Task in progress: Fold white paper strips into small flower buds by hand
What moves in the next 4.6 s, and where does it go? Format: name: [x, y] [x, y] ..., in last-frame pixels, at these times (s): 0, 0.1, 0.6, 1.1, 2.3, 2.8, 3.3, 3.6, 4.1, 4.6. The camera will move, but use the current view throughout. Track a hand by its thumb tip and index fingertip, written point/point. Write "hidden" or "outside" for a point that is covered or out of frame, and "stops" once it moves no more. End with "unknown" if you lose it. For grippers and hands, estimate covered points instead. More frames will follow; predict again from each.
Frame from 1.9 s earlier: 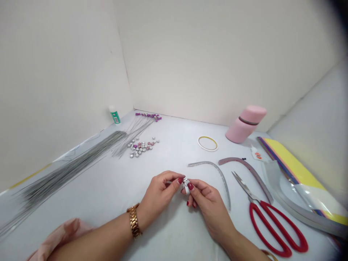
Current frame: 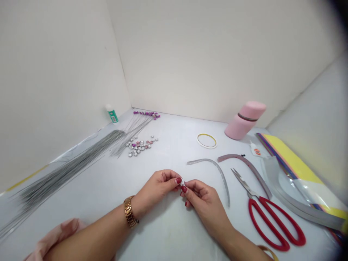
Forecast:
right hand: [183, 187]/[183, 193] [182, 188]/[183, 193] [184, 185]/[184, 193] [184, 185]/[184, 193] [186, 182]/[182, 189] [185, 183]/[182, 190] [188, 182]/[183, 186] [186, 184]/[183, 191] [184, 187]/[183, 192] [184, 187]/[183, 192]

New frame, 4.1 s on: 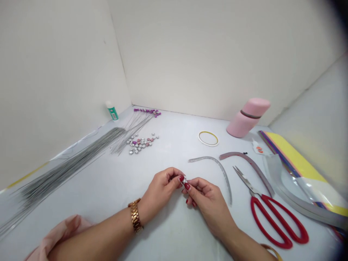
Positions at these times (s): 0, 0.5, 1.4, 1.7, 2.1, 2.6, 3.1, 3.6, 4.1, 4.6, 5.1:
small folded white paper strip: [184, 181] [184, 181] [185, 183] [188, 187] [186, 187] [186, 186] [186, 185] [185, 184] [186, 182] [187, 183] [184, 184]
left hand: [182, 177]/[185, 182] [184, 177]/[185, 182] [181, 178]/[185, 181] [183, 182]/[191, 182] [182, 185]/[193, 179] [183, 176]/[186, 178] [186, 179]/[188, 180] [183, 178]/[186, 180] [185, 180]/[190, 184] [186, 179]/[187, 187] [185, 177]/[184, 184]

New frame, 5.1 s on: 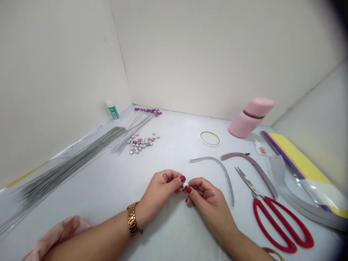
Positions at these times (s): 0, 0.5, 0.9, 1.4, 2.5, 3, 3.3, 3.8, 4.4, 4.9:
left hand: [186, 178]/[186, 185] [187, 181]/[188, 185] [189, 186]/[190, 186] [189, 182]/[187, 178] [184, 181]/[187, 184] [189, 183]/[193, 181] [189, 186]/[191, 184] [190, 182]/[189, 183] [187, 179]/[186, 179] [188, 182]/[190, 181]
right hand: [187, 187]/[187, 191] [189, 188]/[187, 188] [192, 185]/[191, 184] [193, 185]/[194, 178] [191, 182]/[188, 189] [192, 180]/[190, 188] [192, 180]/[190, 190] [191, 184]/[190, 179] [192, 184]/[194, 185] [191, 184]/[191, 186]

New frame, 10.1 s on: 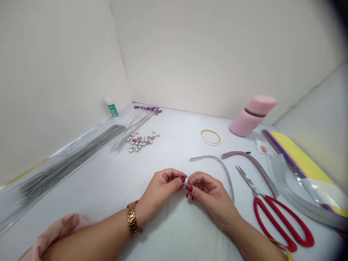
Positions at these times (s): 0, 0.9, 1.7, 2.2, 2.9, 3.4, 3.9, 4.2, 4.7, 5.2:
left hand: [188, 178]/[188, 181] [189, 181]/[189, 183] [186, 177]/[187, 179] [185, 177]/[186, 179] [186, 180]/[187, 182] [187, 181]/[188, 184] [187, 183]/[189, 186] [187, 184]/[191, 187] [190, 185]/[193, 188] [188, 181]/[190, 185]

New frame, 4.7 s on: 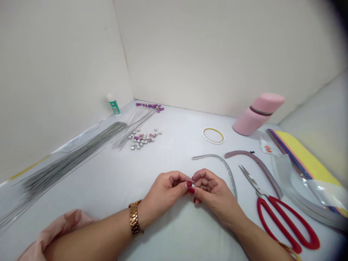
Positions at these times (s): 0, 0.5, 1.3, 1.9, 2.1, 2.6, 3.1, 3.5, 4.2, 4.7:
left hand: [193, 183]/[196, 187] [191, 180]/[193, 184] [191, 187]/[194, 184] [190, 187]/[193, 185] [189, 188]/[194, 185] [187, 183]/[191, 190] [190, 184]/[193, 194] [193, 184]/[194, 194] [185, 176]/[185, 184] [189, 179]/[187, 187]
right hand: [190, 186]/[194, 182] [192, 181]/[193, 184] [194, 179]/[195, 188] [194, 180]/[195, 192] [193, 181]/[194, 191] [196, 177]/[191, 191] [194, 180]/[192, 200] [193, 182]/[192, 204] [191, 185]/[186, 184] [191, 191]/[188, 187]

